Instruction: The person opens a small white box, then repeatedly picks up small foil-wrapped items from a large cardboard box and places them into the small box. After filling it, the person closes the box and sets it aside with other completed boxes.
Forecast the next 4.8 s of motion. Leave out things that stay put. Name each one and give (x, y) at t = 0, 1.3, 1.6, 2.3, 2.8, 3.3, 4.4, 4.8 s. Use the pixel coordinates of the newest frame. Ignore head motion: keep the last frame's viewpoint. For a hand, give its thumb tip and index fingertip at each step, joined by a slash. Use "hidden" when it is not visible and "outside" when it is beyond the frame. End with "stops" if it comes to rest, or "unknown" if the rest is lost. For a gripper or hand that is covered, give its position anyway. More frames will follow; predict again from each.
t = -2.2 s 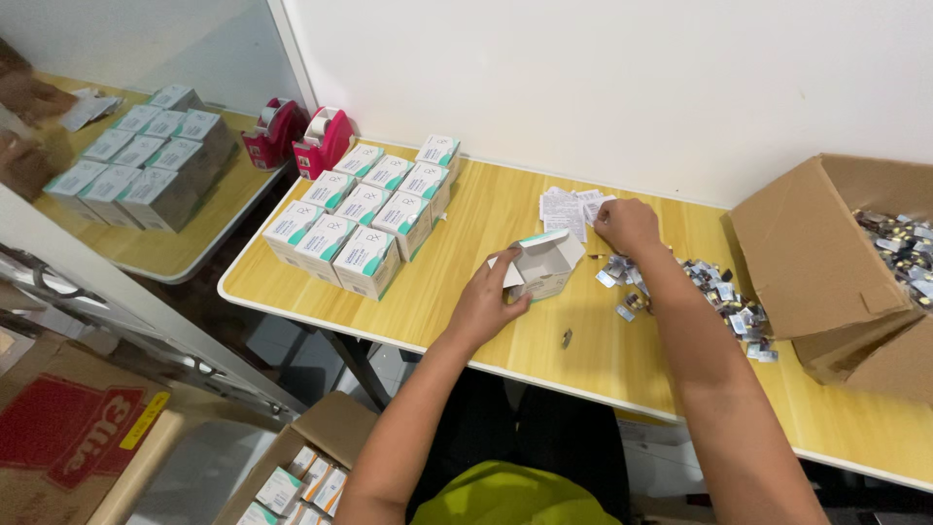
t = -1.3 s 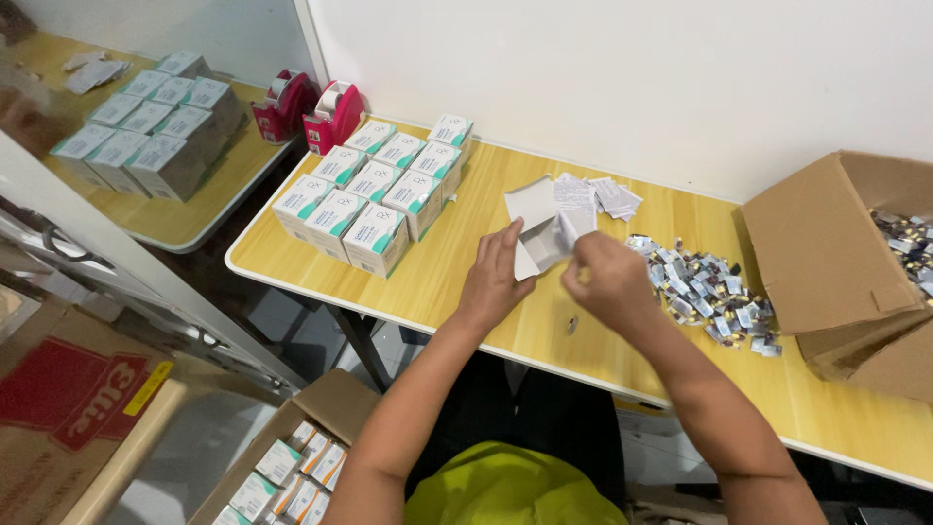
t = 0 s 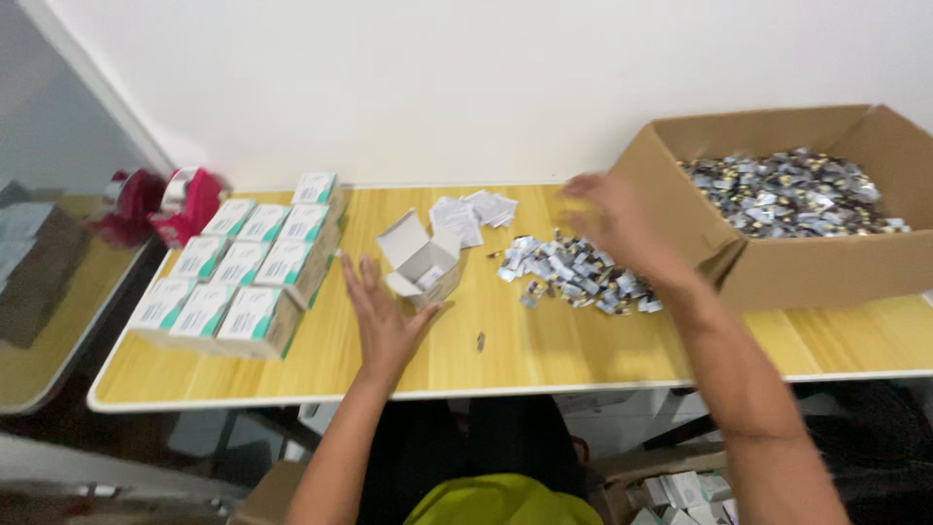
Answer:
handful of foil-wrapped items: hidden (752, 257) (763, 202) (626, 185) (574, 263) (574, 263) hidden hidden
left hand: (442, 303)/(360, 254) (717, 265)/(711, 256) (749, 210)/(748, 192) (621, 201)/(609, 189) (572, 284)/(568, 259) (565, 280)/(556, 242) (580, 310)/(548, 237) (541, 264)/(536, 235)
right hand: (567, 219)/(568, 197) (756, 284)/(732, 254) (764, 227)/(758, 207) (630, 197)/(630, 177) (578, 286)/(568, 250) (578, 234)/(581, 219) (558, 251)/(552, 244) (556, 243)/(553, 242)

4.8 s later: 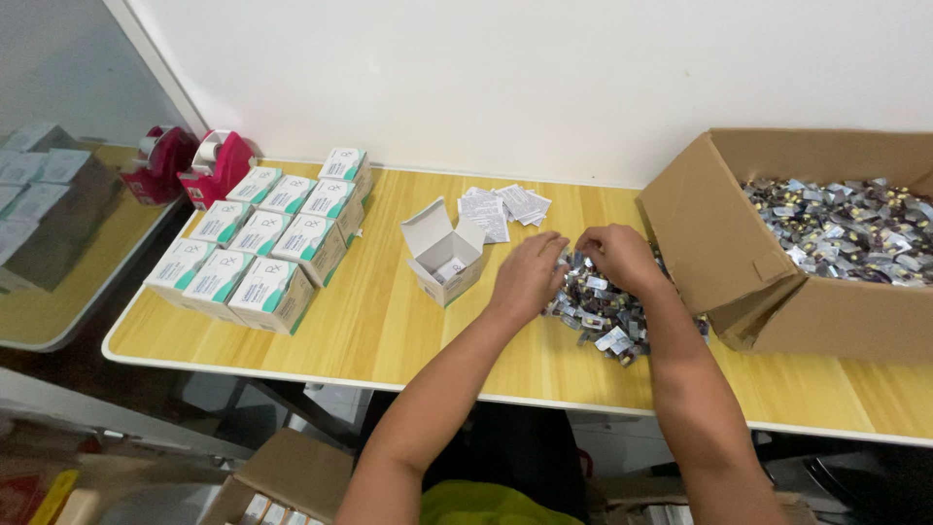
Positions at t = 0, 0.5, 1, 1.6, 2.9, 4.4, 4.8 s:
small white box with open flaps: (446, 261) (502, 281) (484, 241) (483, 257) stops
folded paper leaflet: (449, 270) (495, 283) (492, 275) (487, 265) hidden hidden hidden
small foil-wrapped item: hidden hidden (577, 253) (579, 226) hidden hidden hidden
left hand: (566, 270)/(565, 237) (524, 323)/(535, 297) (508, 286)/(520, 262) (547, 319)/(554, 283) (533, 295)/(524, 276) (532, 306)/(535, 288) (516, 293)/(519, 278)
right hand: (584, 249)/(581, 247) (584, 253)/(579, 248) (584, 256)/(577, 251) (585, 222)/(578, 214) (530, 246)/(530, 221) (549, 263)/(553, 257) (546, 270)/(544, 259)

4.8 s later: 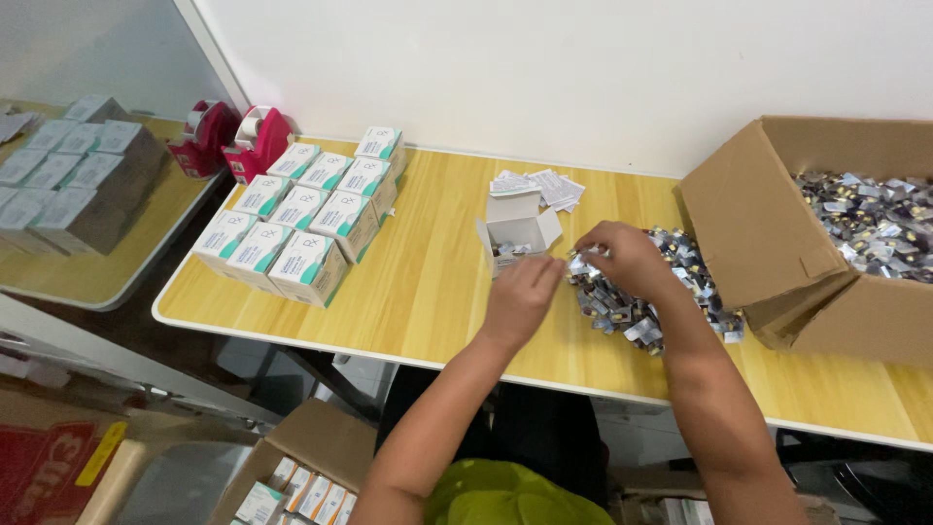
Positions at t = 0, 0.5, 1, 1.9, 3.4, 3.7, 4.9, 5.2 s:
small foil-wrapped item: hidden hidden hidden hidden hidden hidden (589, 255) (563, 199)
left hand: (553, 277)/(557, 263) (571, 298)/(569, 288) (571, 278)/(564, 271) (564, 281)/(561, 273) (571, 280)/(571, 260) (574, 279)/(570, 274) (571, 285)/(574, 279) (517, 257)/(519, 239)
right hand: (584, 256)/(582, 246) (584, 274)/(580, 262) (591, 252)/(592, 245) (586, 254)/(585, 245) (572, 212)/(577, 198) (587, 257)/(584, 245) (594, 252)/(593, 248) (570, 200)/(572, 186)

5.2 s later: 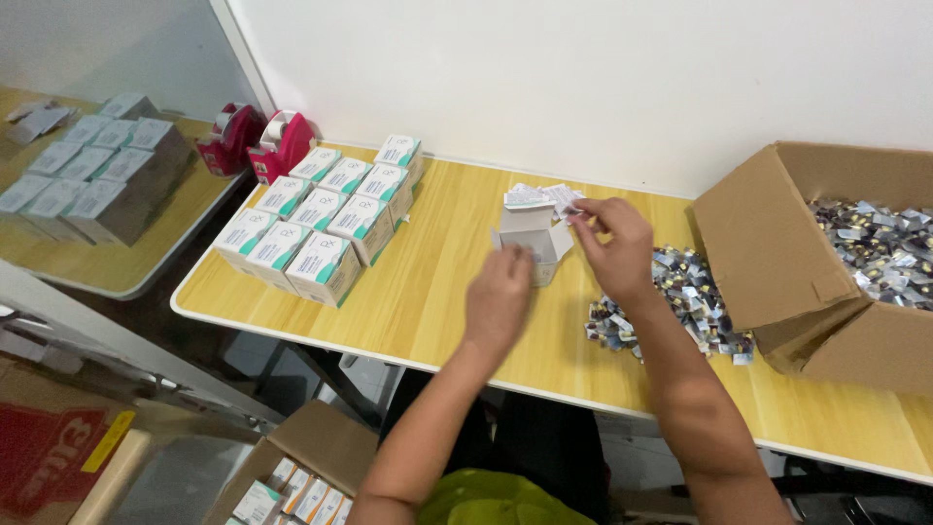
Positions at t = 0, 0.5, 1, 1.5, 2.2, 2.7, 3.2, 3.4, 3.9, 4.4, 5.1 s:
small foil-wrapped item: hidden hidden hidden hidden (606, 266) (565, 226) hidden hidden hidden hidden hidden
left hand: (523, 268)/(525, 250) (589, 339)/(579, 326) (582, 343)/(574, 338) (557, 285)/(549, 271) (548, 279)/(542, 269) (584, 334)/(584, 328) (538, 262)/(535, 254) (573, 311)/(572, 303) (560, 314)/(557, 307) (573, 326)/(570, 308) (547, 310)/(543, 304)
right hand: (576, 214)/(579, 201) (590, 257)/(593, 252) (566, 230)/(565, 214) (588, 270)/(589, 269) (600, 277)/(597, 268) (574, 232)/(575, 219) (605, 271)/(601, 260) (592, 258)/(592, 251) (591, 246)/(589, 237) (593, 246)/(589, 246) (599, 284)/(594, 275)

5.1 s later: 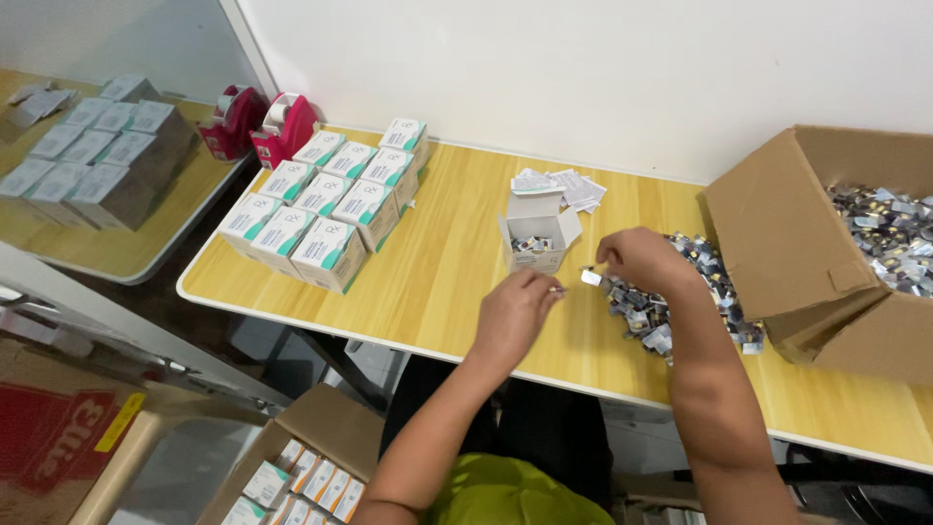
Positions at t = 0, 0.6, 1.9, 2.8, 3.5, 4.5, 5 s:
small white box with open flaps: (536, 238) (536, 238) (558, 232) (561, 238) stops
left hand: (558, 296)/(553, 291) (525, 290)/(517, 282) (537, 256)/(538, 246) (515, 280)/(485, 228) (549, 329)/(546, 314) (542, 300)/(543, 271) (532, 312)/(543, 299)
right hand: (610, 270)/(605, 261) (630, 268)/(632, 241) (587, 276)/(585, 267) (571, 349)/(581, 336) (579, 278)/(578, 268) (563, 343)/(569, 333) (572, 265)/(574, 254)

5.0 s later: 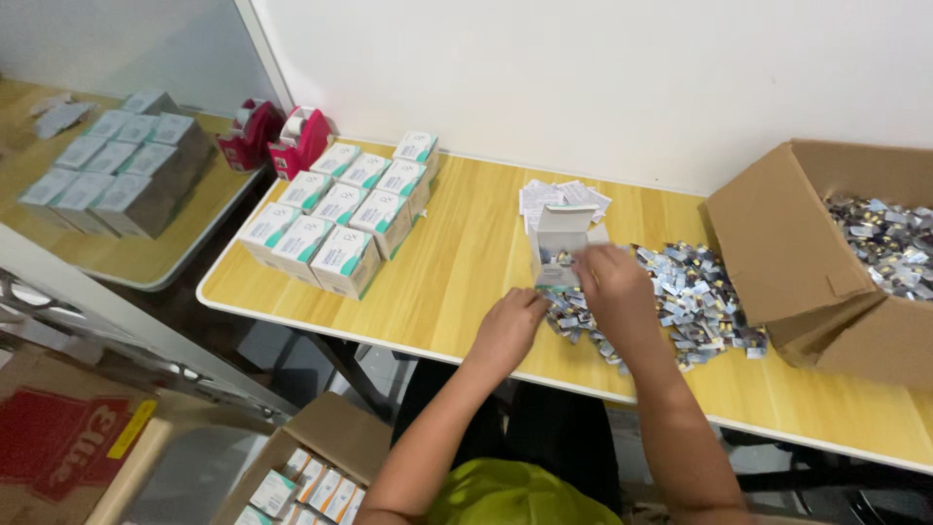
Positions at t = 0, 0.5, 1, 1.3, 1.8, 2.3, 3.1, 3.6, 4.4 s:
left hand: (537, 316)/(547, 303) (558, 262)/(562, 241) (542, 328)/(542, 318) (555, 266)/(556, 255) (539, 312)/(533, 302) (555, 284)/(552, 277) (550, 266)/(544, 258) (539, 305)/(542, 302) (558, 321)/(555, 306)
right hand: (575, 270)/(577, 259) (576, 331)/(577, 324) (566, 320)/(566, 310) (577, 318)/(579, 310) (558, 321)/(566, 315) (586, 258)/(593, 249) (570, 262)/(574, 249) (573, 304)/(569, 294) (578, 328)/(575, 323)

